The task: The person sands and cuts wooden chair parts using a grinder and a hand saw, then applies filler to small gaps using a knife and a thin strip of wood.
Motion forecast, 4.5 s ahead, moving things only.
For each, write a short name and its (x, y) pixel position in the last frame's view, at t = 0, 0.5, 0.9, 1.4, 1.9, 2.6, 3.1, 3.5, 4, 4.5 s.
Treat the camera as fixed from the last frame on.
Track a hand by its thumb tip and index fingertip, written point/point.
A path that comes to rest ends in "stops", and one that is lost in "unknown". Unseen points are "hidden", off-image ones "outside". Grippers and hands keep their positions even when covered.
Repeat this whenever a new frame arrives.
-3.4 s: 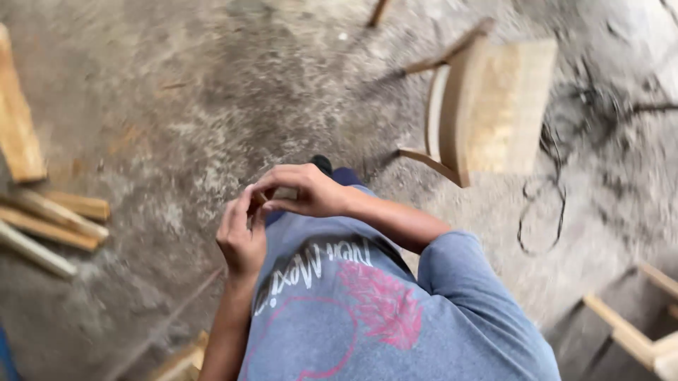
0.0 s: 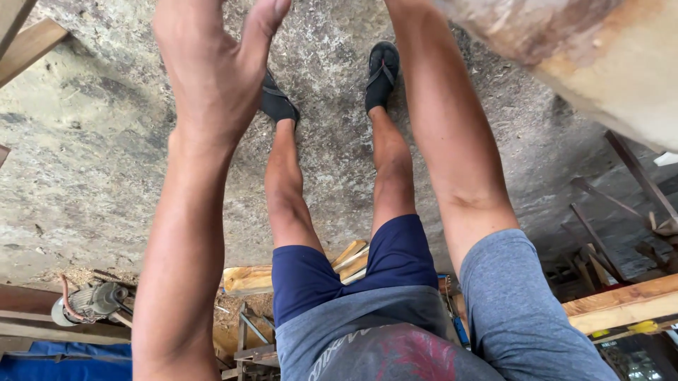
small flat wooden piece: hidden hidden hidden (344, 103) (250, 208) (28, 177) outside outside outside outside

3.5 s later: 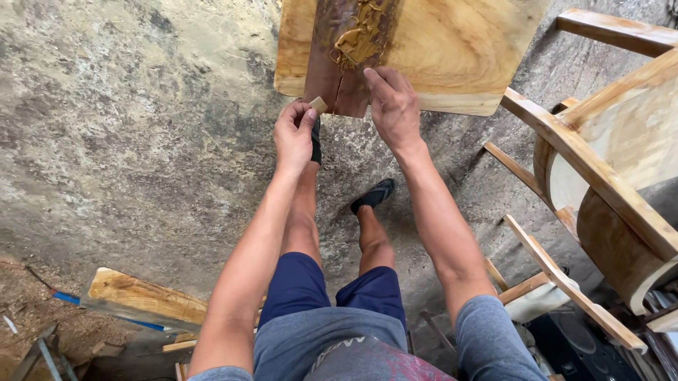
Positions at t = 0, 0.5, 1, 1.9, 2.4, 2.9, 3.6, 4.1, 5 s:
small flat wooden piece: (318, 106) (379, 191) outside outside outside outside outside outside outside
dark-handled knife: (362, 71) (437, 217) outside outside outside outside outside outside outside
left hand: (313, 111)/(312, 112) (371, 194)/(373, 187) outside outside outside outside outside outside outside
right hand: (375, 84)/(369, 70) (446, 228)/(447, 220) outside outside outside outside outside outside outside

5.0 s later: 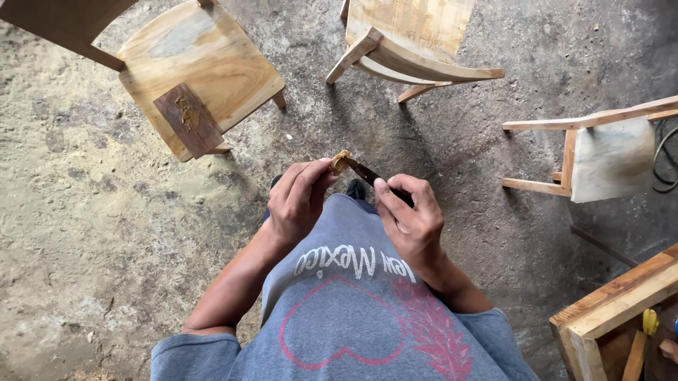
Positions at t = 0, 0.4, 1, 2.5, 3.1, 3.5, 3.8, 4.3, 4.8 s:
small flat wooden piece: (340, 162) (309, 165) (225, 175) (183, 175) (192, 177) (189, 184) (195, 183) (198, 187) (193, 197)
dark-handled knife: (376, 180) (342, 188) (274, 185) (221, 193) (232, 198) (241, 190) (236, 199) stops
left hand: (337, 173)/(327, 159) (306, 175)/(292, 162) (225, 185)/(205, 176) (184, 186)/(158, 176) (195, 189)/(169, 181) (193, 196)/(167, 188) (193, 195)/(173, 185) (196, 197)/(177, 185) (194, 205)/(173, 197)
right hand: (375, 193)/(376, 180) (345, 199)/(341, 187) (281, 197)/(271, 186) (225, 207)/(216, 198) (237, 211)/(224, 200) (246, 204)/(235, 195) (242, 213)/(231, 204) (247, 213)/(231, 207) (244, 209)/(230, 201)

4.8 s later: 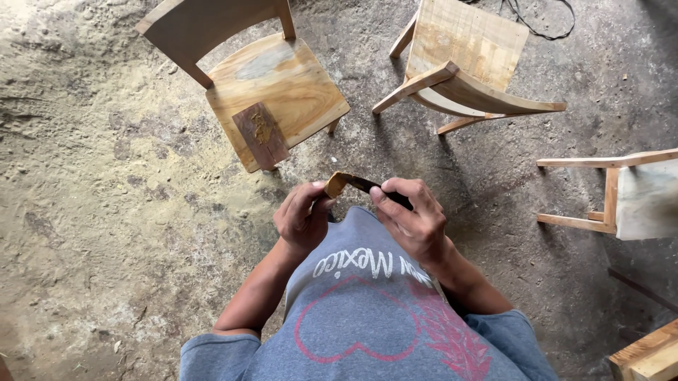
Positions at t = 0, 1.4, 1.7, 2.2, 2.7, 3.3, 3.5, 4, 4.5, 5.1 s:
small flat wooden piece: (335, 185) (279, 171) (271, 173) (271, 172) (245, 166) (222, 202) (220, 208) (217, 215) (213, 222) (216, 226)
dark-handled knife: (375, 188) (312, 126) (276, 129) (272, 134) (258, 153) (239, 173) (234, 179) (221, 183) (221, 197) (228, 202)
left hand: (332, 194)/(320, 183) (276, 180)/(277, 176) (270, 180)/(273, 178) (271, 177)/(273, 176) (243, 178)/(253, 169) (218, 219)/(236, 205) (215, 224)/(231, 212) (212, 231)/(230, 218) (208, 239)/(226, 226) (210, 243)/(229, 232)
right hand: (373, 200)/(372, 189) (319, 128)/(309, 120) (284, 131)/(276, 128) (278, 136)/(271, 134) (267, 151)/(256, 149) (250, 178)/(233, 179) (244, 186)/(229, 189) (233, 188)/(213, 196) (233, 201)/(213, 209) (241, 208)/(221, 214)

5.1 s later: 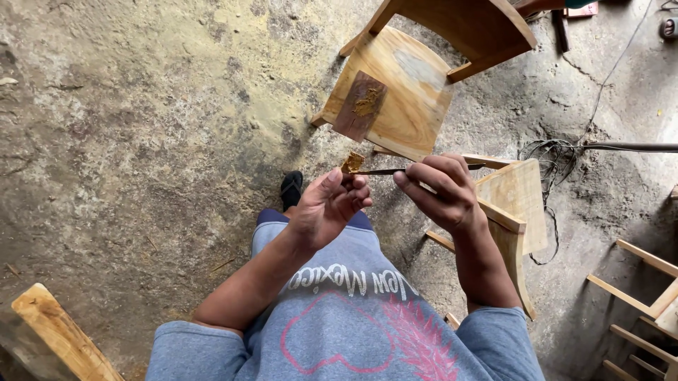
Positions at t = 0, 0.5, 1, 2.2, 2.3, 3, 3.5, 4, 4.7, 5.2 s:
small flat wooden piece: (352, 163) (349, 176) (351, 188) (360, 196) (362, 193) (359, 182) (364, 171) (396, 180) (480, 273) (503, 322)
dark-handled knife: (407, 171) (405, 162) (405, 184) (423, 185) (421, 181) (395, 192) (430, 187) (437, 209) (489, 306) (501, 345)
left hand: (332, 167)/(353, 177) (332, 183)/(353, 187) (332, 196)/(360, 198) (342, 199)/(368, 202) (342, 201)/(370, 201) (341, 189)/(362, 181) (356, 180)/(363, 172) (384, 189)/(381, 171) (459, 266)/(487, 264) (491, 319)/(508, 315)
right hand: (403, 183)/(397, 174) (399, 177)/(396, 169) (395, 193)/(396, 190) (411, 196)/(412, 192) (410, 193)/(411, 187) (399, 202)/(398, 192) (418, 196)/(423, 188) (433, 217)/(436, 210) (478, 311)/(494, 304) (491, 353)/(506, 345)

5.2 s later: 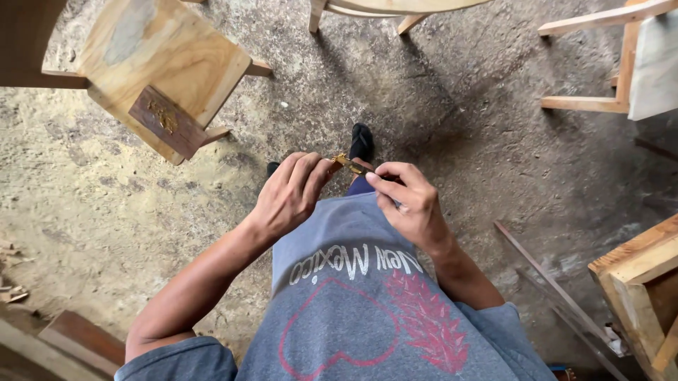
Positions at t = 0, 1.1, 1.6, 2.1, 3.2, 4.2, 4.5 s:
small flat wooden piece: (339, 161) hidden (320, 9) hidden hidden hidden hidden
dark-handled knife: (373, 175) (380, 87) (349, 82) (348, 93) (356, 90) (376, 59) (375, 50)
left hand: (325, 177)/(326, 156) (314, 34)/(315, 31) (318, 20)/(320, 5) (324, 16)/(325, 2) (323, 7)/(315, 3) (315, 12)/outside (318, 26)/(311, 19)
right hand: (379, 190)/(370, 173) (390, 96)/(388, 87) (354, 85)/(354, 79) (353, 94)/(353, 89) (360, 95)/(363, 89) (379, 64)/(380, 58) (376, 55)/(377, 48)

